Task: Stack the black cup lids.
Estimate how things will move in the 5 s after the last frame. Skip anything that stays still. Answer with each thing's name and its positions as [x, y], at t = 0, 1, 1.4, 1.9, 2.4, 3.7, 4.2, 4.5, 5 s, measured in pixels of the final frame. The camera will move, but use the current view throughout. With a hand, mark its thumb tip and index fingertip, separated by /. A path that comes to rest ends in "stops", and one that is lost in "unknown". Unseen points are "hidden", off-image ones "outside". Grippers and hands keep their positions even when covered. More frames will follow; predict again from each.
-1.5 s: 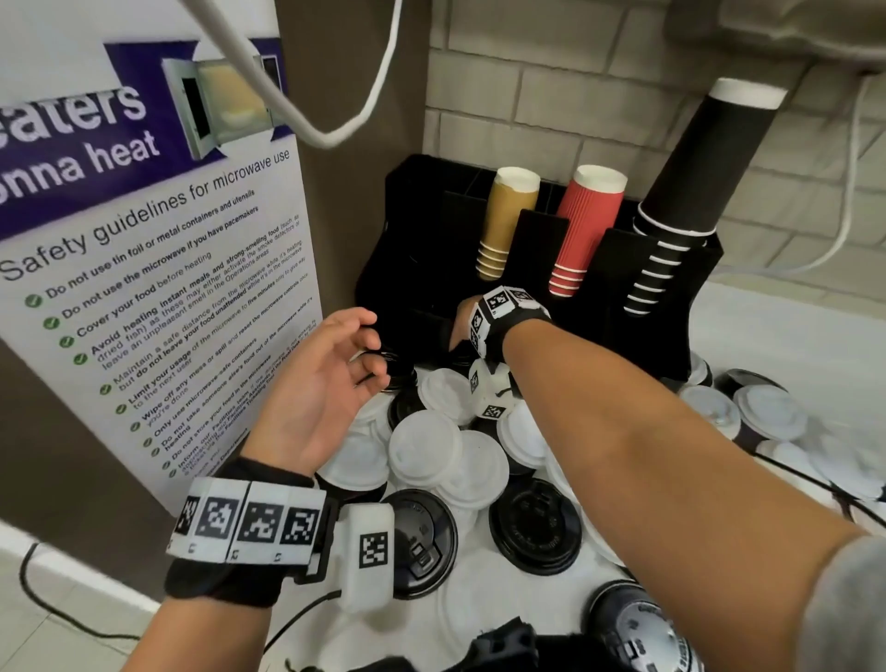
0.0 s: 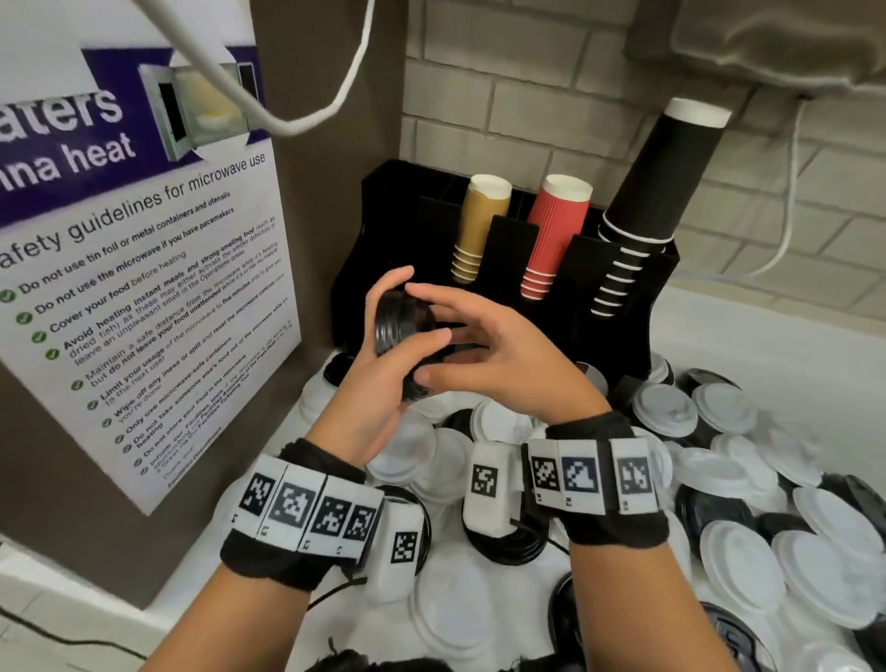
stack of black cup lids: [397, 337] [304, 325] [337, 359] [343, 348] [288, 324] [336, 355] [275, 338] [266, 343] [268, 339]
black cup lid: [392, 533] [363, 517] [394, 338] [351, 350] hidden hidden hidden hidden hidden
black cup lid: [362, 373] [362, 373] [357, 371] [351, 369] [347, 367] [354, 354] hidden hidden hidden
black cup lid: [323, 487] [323, 487] [323, 487] [323, 487] [323, 487] [323, 487] [323, 487] [323, 487] [299, 465]
left hand: [442, 335]/[425, 268] [331, 309]/[323, 276] [350, 314]/[366, 298] [355, 285]/[372, 292] [315, 304]/[308, 278] [329, 291]/[361, 294] [304, 319]/[291, 289] [296, 319]/[279, 281] [300, 314]/[282, 274]
right hand: [418, 375]/[410, 285] [393, 547]/[327, 474] [402, 372]/[396, 297] [362, 390]/[347, 301] [339, 383]/[351, 356] [358, 376]/[346, 298] [334, 421]/[328, 391] [336, 497]/[300, 425] [316, 496]/[283, 423]

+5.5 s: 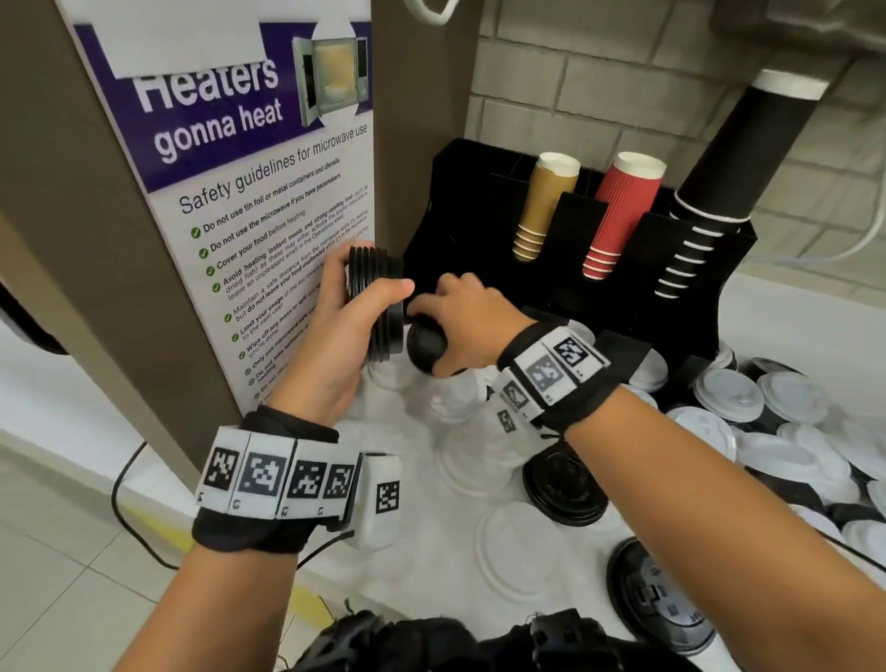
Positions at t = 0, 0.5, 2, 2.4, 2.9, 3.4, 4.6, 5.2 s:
stack of black cup lids: [374, 302] [427, 327] [380, 293] [378, 291] [421, 316] [503, 346] [418, 315] [434, 330]
black cup lid: [425, 344] [454, 327] hidden hidden hidden hidden hidden hidden
black cup lid: hidden hidden [461, 382] [460, 379] [489, 299] [538, 349] hidden hidden
white cup lid: [454, 392] [454, 392] [412, 351] hidden hidden hidden hidden hidden
white cup lid: [503, 430] [503, 430] [503, 430] [503, 430] [503, 430] [503, 430] [475, 394] [444, 405]
left hand: [403, 282]/[385, 253] [435, 274]/[441, 278] [398, 261]/[393, 259] [395, 259]/[390, 253] [430, 276]/[430, 270] [523, 318]/[517, 282] [439, 289]/[420, 268] [455, 307]/[436, 281]
right hand: [425, 372]/[407, 307] [453, 343]/[443, 275] [408, 370]/[406, 316] [466, 401]/[445, 353] [487, 309]/[488, 262] [528, 365]/[534, 298] [485, 436]/[461, 360] [531, 422]/[515, 360]

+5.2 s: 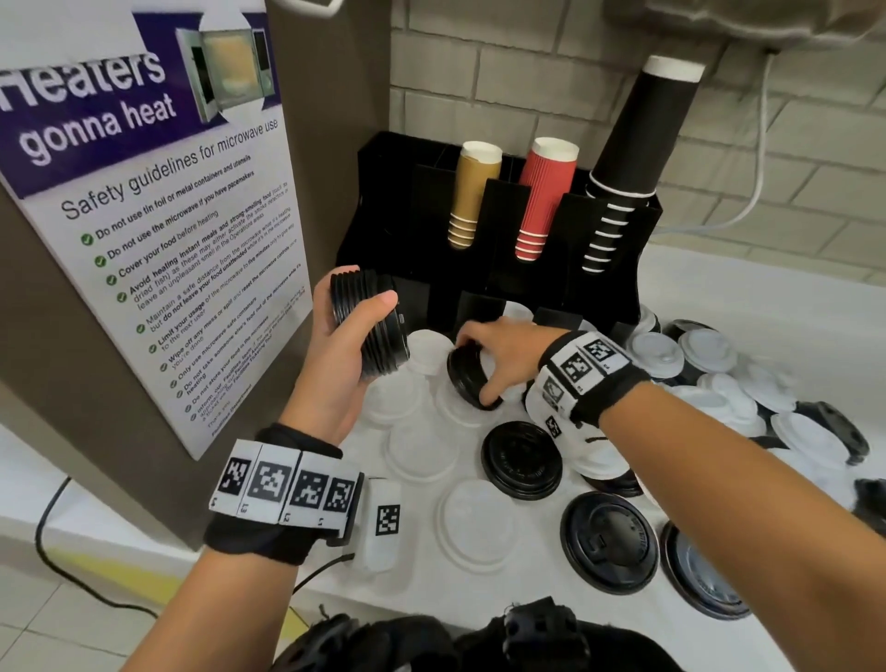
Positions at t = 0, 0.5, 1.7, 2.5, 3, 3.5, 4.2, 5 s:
stack of black cup lids: [370, 321] [405, 328] [419, 323] [438, 341] [472, 353] [490, 349] [475, 342] [509, 351]
black cup lid: [472, 376] [467, 324] hidden hidden hidden hidden hidden hidden
black cup lid: [522, 460] [522, 460] [517, 458] [503, 376] [502, 356] [520, 352] hidden hidden
black cup lid: [609, 542] [609, 542] [609, 542] [609, 542] [609, 542] [609, 542] [613, 543] [576, 375]
left hand: [386, 296]/[368, 274] [417, 298]/[407, 277] [445, 308]/[421, 272] [458, 323]/[444, 288] [490, 335]/[483, 290] [516, 339]/[508, 293] [498, 332]/[484, 290] [540, 349]/[517, 297]
right hand: [479, 402]/[458, 345] [464, 351]/[467, 282] [489, 450]/[487, 377] [498, 393]/[500, 330] [498, 377]/[506, 313] [507, 375]/[518, 307] [637, 586]/[567, 499] [558, 404]/[572, 345]

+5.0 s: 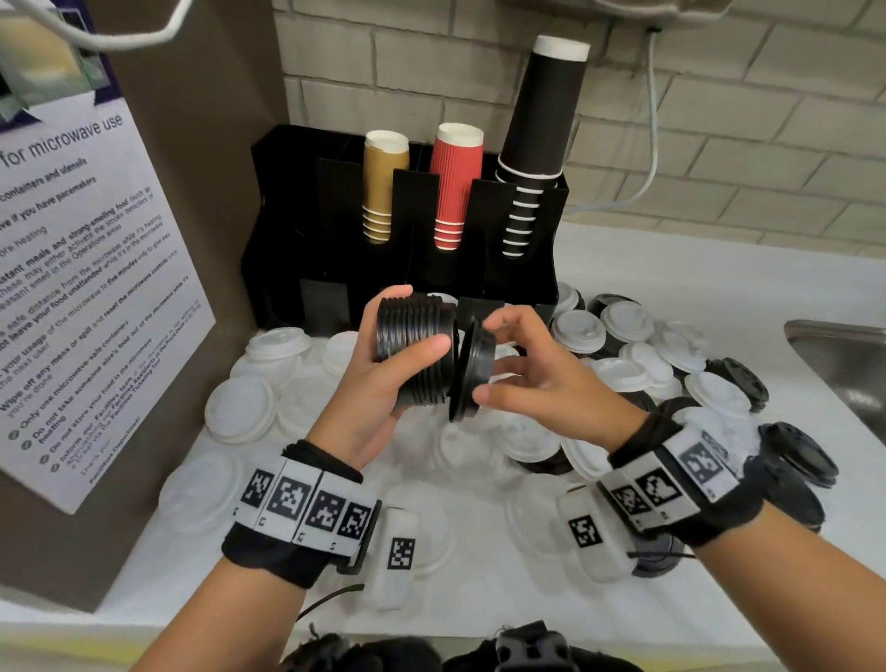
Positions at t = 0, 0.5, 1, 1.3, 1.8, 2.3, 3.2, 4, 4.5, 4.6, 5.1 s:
stack of black cup lids: [415, 349] [443, 355] [435, 339] [382, 316] [348, 317] [332, 327] [371, 322] [432, 331] [434, 329] [436, 327] [412, 325]
black cup lid: [472, 369] [490, 354] [479, 333] hidden hidden hidden hidden hidden hidden hidden hidden
black cup lid: hidden hidden hidden hidden [488, 393] [488, 393] [472, 320] [469, 325] [474, 321] hidden hidden
white cup lid: [486, 395] [486, 395] [486, 395] [486, 395] [449, 388] [418, 401] [418, 401] hidden hidden hidden hidden
left hand: [443, 344]/[421, 292] [470, 351]/[440, 292] [460, 338]/[432, 273] [409, 313]/[378, 261] [373, 312]/[341, 261] [352, 323]/[328, 272] [392, 316]/[361, 271] [449, 323]/[425, 276] [460, 330]/[432, 278] [464, 325]/[432, 277] [436, 327]/[407, 278]
right hand: [472, 397]/[481, 335] [479, 377]/[470, 308] [467, 365]/[462, 292] [484, 389]/[466, 325] [449, 399]/[439, 325] [490, 388]/[486, 349] [473, 342]/[459, 289] [476, 350]/[458, 279] [474, 343]/[462, 266] [486, 336]/[470, 260] [547, 402]/[544, 353]

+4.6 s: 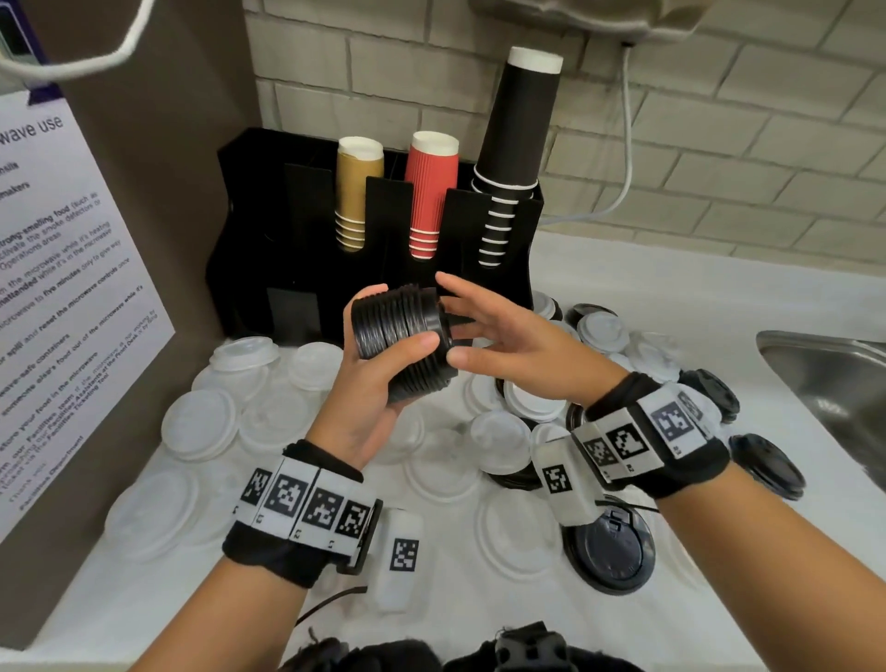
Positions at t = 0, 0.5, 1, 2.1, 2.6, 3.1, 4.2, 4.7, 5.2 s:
stack of black cup lids: [401, 342] [376, 340] [354, 351] [408, 351] [410, 355] [426, 352] [380, 356] [405, 366] [428, 365]
black cup lid: [533, 413] [533, 413] [530, 388] [452, 352] [450, 353] hidden hidden hidden hidden
black cup lid: [515, 470] [515, 470] [515, 470] [515, 470] [515, 470] [515, 470] [506, 416] [462, 357] [463, 358]
white cup lid: [534, 396] [532, 389] [491, 393] hidden hidden hidden hidden hidden hidden
white cup lid: [498, 442] [498, 442] [498, 442] [498, 442] [498, 442] [498, 442] [555, 455] [538, 456] [538, 456]
left hand: [428, 340]/[399, 289] [400, 343]/[372, 291] [377, 355]/[348, 303] [425, 351]/[402, 299] [420, 344]/[403, 295] [411, 326]/[436, 322] [365, 335]/[388, 325] [417, 343]/[414, 329] [430, 339]/[425, 326]
right hand: [451, 352]/[438, 273] [520, 416]/[518, 365] [507, 393]/[529, 363] [449, 360]/[449, 299] [446, 366]/[441, 297] [444, 331]/[430, 303] [503, 434]/[488, 371] [463, 375]/[459, 298] [463, 376]/[448, 301]

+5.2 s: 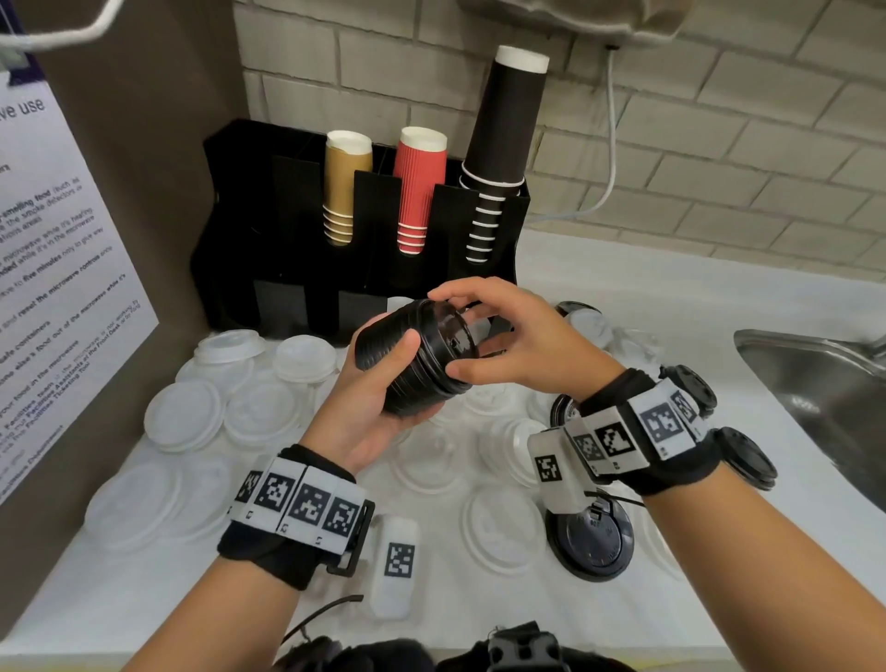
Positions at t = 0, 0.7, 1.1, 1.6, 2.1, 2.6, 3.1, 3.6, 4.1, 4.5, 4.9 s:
stack of black cup lids: [414, 356] [413, 345] [426, 351] [465, 338] [497, 361] [507, 362] [467, 335] [462, 337] [447, 341] [463, 347] [468, 351]
black cup lid: [590, 535] [590, 535] [582, 534] [570, 372] [555, 363] [567, 361] hidden hidden hidden hidden hidden
black cup lid: hidden hidden [584, 430] [584, 430] [584, 430] [584, 430] [584, 430] [584, 430] [577, 431] [570, 421] [559, 376]
white cup lid: hidden hidden [589, 396] [589, 396] [589, 396] [589, 396] [589, 396] [549, 394] [511, 398] stops
left hand: [416, 330]/[412, 318] [405, 324]/[417, 318] [415, 328]/[428, 325] [461, 317]/[464, 309] [515, 360]/[480, 319] [517, 346]/[496, 325] [450, 316]/[470, 314] [445, 318]/[468, 316] [436, 319]/[450, 317] [450, 329]/[464, 324] [461, 333]/[469, 329]
right hand: [448, 366]/[434, 293] [544, 506]/[535, 441] [606, 570]/[548, 483] [557, 403]/[568, 325] [539, 384]/[536, 297] [541, 384]/[540, 300] [594, 435]/[611, 396] [553, 417]/[542, 355] [613, 458]/[554, 386] [599, 454]/[550, 387] [556, 401]/[554, 346]

